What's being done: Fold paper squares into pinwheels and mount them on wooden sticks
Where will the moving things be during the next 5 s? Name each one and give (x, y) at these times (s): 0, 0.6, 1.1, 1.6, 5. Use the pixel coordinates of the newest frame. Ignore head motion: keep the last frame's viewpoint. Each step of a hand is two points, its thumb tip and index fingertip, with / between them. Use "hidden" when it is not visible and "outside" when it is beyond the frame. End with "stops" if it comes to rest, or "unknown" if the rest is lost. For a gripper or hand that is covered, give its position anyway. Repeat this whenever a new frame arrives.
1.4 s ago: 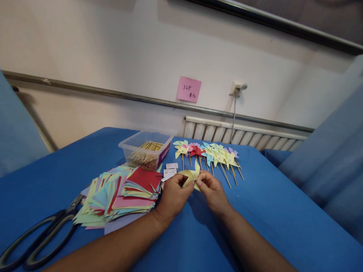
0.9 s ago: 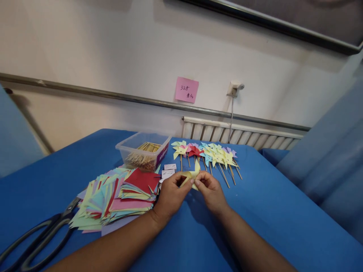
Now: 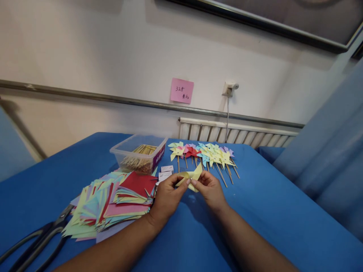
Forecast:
yellow paper pinwheel: (191, 178) (191, 180) (191, 181) (191, 180) (185, 192)
left hand: (190, 181)/(190, 180) (191, 181)/(190, 181) (190, 182)/(189, 184) (189, 181)/(188, 183) (189, 192)/(184, 195)

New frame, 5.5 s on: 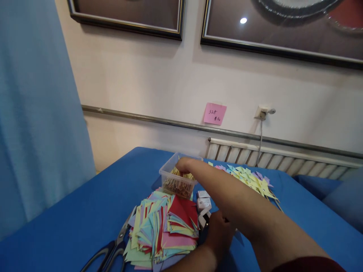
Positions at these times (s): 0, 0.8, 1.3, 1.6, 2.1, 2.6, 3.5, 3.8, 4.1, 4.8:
yellow paper pinwheel: (235, 214) (233, 203) (232, 203) (232, 205) (231, 204) (233, 205) (236, 206) (237, 206) (237, 205) (244, 204)
wooden stick: hidden (251, 229) (243, 240) (242, 242) (240, 241) (241, 242) (247, 247) (247, 247) (246, 245) (247, 233)
right hand: (175, 168)/(176, 165) (250, 215)/(242, 218) (237, 223)/(233, 223) (238, 222)/(232, 227) (236, 224)/(231, 229) (237, 224)/(234, 230) (242, 218)/(236, 233) (241, 219)/(238, 234) (240, 219)/(238, 235) (242, 220)/(242, 225)

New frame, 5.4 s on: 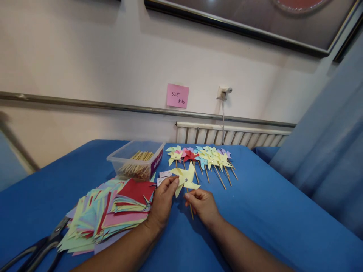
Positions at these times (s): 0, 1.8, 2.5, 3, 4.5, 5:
yellow paper pinwheel: (186, 180) (191, 164) (237, 158) (234, 159) (233, 162) (233, 162)
wooden stick: (190, 202) (196, 181) (243, 167) (240, 167) (240, 174) (240, 174)
left hand: (179, 180)/(181, 180) (181, 179)/(179, 177) (188, 188)/(187, 186) (189, 190)/(187, 188) (192, 200)/(193, 200) (189, 212)/(194, 211)
right hand: (184, 194)/(187, 203) (194, 187)/(196, 190) (240, 171)/(240, 176) (240, 172)/(239, 175) (241, 173)/(242, 172) (207, 186)/(204, 181)

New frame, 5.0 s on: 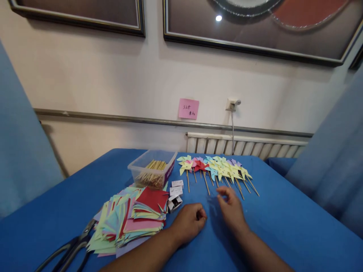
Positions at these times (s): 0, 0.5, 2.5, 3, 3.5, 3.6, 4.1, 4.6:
red paper square: (153, 199) (153, 199) (158, 195) (157, 194) (154, 188) (151, 181) (187, 216) (198, 203)
left hand: (202, 222)/(207, 222) (201, 218)/(206, 219) (155, 200)/(154, 206) (154, 197)/(154, 200) (150, 189)/(148, 193) (146, 185)/(145, 183) (185, 210)/(182, 208) (179, 208)/(185, 200)
right hand: (219, 197)/(216, 192) (198, 199)/(195, 202) (196, 211)/(194, 214) (197, 213)/(194, 214) (196, 214)/(194, 216) (196, 213)/(194, 216) (203, 205)/(193, 208) (205, 197)/(202, 196)

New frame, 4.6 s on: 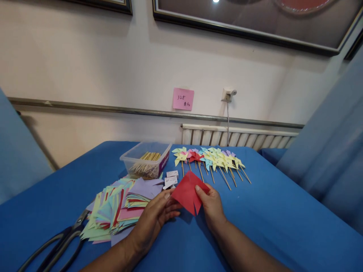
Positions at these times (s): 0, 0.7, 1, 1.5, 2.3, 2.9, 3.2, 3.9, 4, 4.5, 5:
red paper square: (191, 192) (182, 210) (181, 212) (172, 195) (175, 202) (179, 229) (175, 207) (173, 197) (174, 198) stops
left hand: (171, 196)/(178, 189) (179, 202)/(183, 196) (182, 205)/(184, 200) (170, 193)/(175, 188) (172, 199)/(177, 191) (182, 219)/(184, 220) (174, 201)/(176, 200) (170, 196)/(174, 188) (171, 197)/(175, 188) (173, 200)/(177, 191) (177, 204)/(178, 201)
right hand: (197, 186)/(195, 185) (187, 199)/(190, 199) (187, 199)/(188, 197) (197, 193)/(197, 184) (196, 192)/(196, 184) (192, 198)/(185, 200) (199, 188)/(189, 195) (182, 219)/(175, 204) (182, 218)/(175, 207) (183, 212)/(181, 210) (185, 207)/(186, 212)

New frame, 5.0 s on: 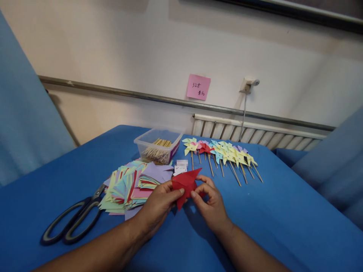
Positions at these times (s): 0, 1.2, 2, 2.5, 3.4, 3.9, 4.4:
red paper square: (185, 185) (183, 188) (189, 207) (191, 194) (187, 195) (183, 188) (182, 186)
left hand: (187, 190)/(188, 187) (188, 189)/(189, 186) (187, 206)/(190, 200) (190, 192)/(192, 185) (189, 192)/(194, 189) (184, 185)/(187, 182) (184, 187)/(186, 186)
right hand: (194, 193)/(194, 198) (190, 197)/(192, 201) (187, 204)/(193, 202) (195, 189)/(194, 188) (200, 186)/(194, 190) (208, 183)/(205, 179) (190, 203)/(188, 202)

